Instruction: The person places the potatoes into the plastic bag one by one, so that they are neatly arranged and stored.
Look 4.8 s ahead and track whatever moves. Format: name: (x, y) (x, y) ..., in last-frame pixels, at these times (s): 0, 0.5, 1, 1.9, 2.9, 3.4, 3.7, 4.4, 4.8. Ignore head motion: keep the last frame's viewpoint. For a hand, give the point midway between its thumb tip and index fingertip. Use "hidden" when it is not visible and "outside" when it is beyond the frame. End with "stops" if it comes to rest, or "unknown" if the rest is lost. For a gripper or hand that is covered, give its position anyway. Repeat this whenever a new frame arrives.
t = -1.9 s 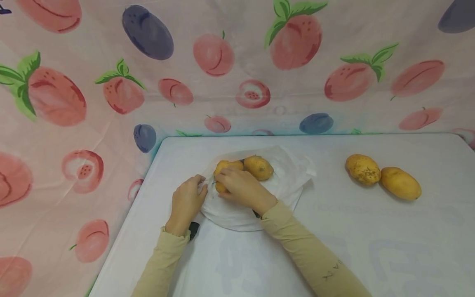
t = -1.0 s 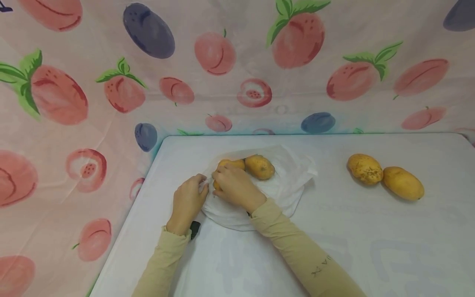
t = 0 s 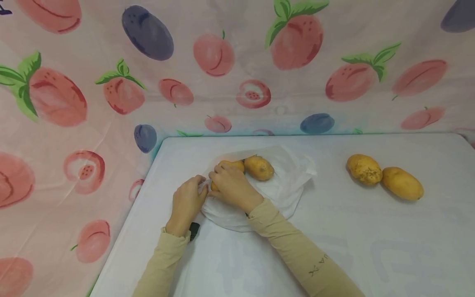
right hand: (212, 186) (215, 184) (227, 185) (260, 181) (299, 170) (316, 168) (325, 167) (346, 166) (351, 171)

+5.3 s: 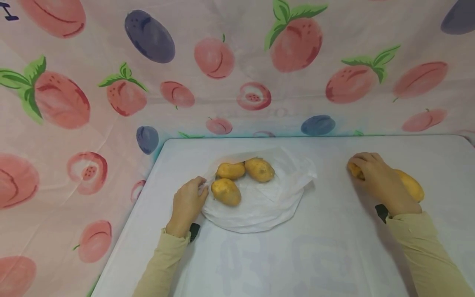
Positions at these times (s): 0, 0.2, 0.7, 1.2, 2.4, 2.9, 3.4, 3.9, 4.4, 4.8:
yellow potato with dark speckles: (363, 171) (362, 171) (362, 170) (358, 167) (331, 158) (320, 157) (297, 165) (278, 173) (262, 182) (255, 185)
right hand: (353, 172) (353, 171) (353, 170) (349, 166) (327, 158) (317, 158) (295, 167) (274, 176) (258, 187) (251, 190)

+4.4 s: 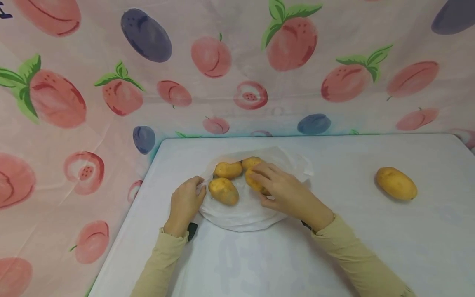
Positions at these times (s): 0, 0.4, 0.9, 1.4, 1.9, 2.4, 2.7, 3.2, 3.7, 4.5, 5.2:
yellow potato with dark speckles: (260, 181) (253, 183) (249, 185) stops
right hand: (255, 185) (248, 188) (243, 187) (242, 189) (243, 190) (253, 188) (262, 185) (280, 179) (300, 176) (327, 172) (352, 172)

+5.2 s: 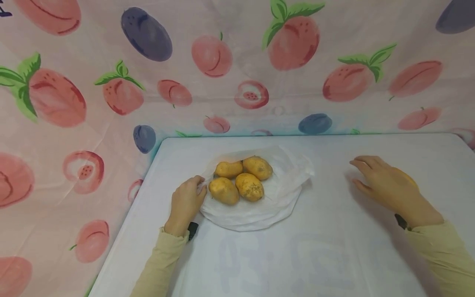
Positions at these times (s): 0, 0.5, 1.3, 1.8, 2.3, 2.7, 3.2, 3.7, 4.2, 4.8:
smooth oblong yellow potato: (400, 181) (398, 181) (395, 180) (388, 178) (372, 174) (359, 172) (341, 171) (327, 166) (308, 160) (290, 162)
right hand: (353, 172) (367, 174) (379, 176) (372, 174) (358, 172) (346, 170) (329, 168) (317, 164) (299, 160) (282, 161)

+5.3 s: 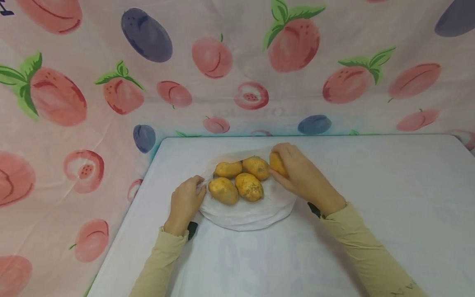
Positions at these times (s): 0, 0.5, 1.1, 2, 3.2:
smooth oblong yellow potato: (280, 166) (274, 171) (272, 176) (272, 180) hidden
right hand: (273, 163) (267, 169) (265, 175) (265, 181) unknown

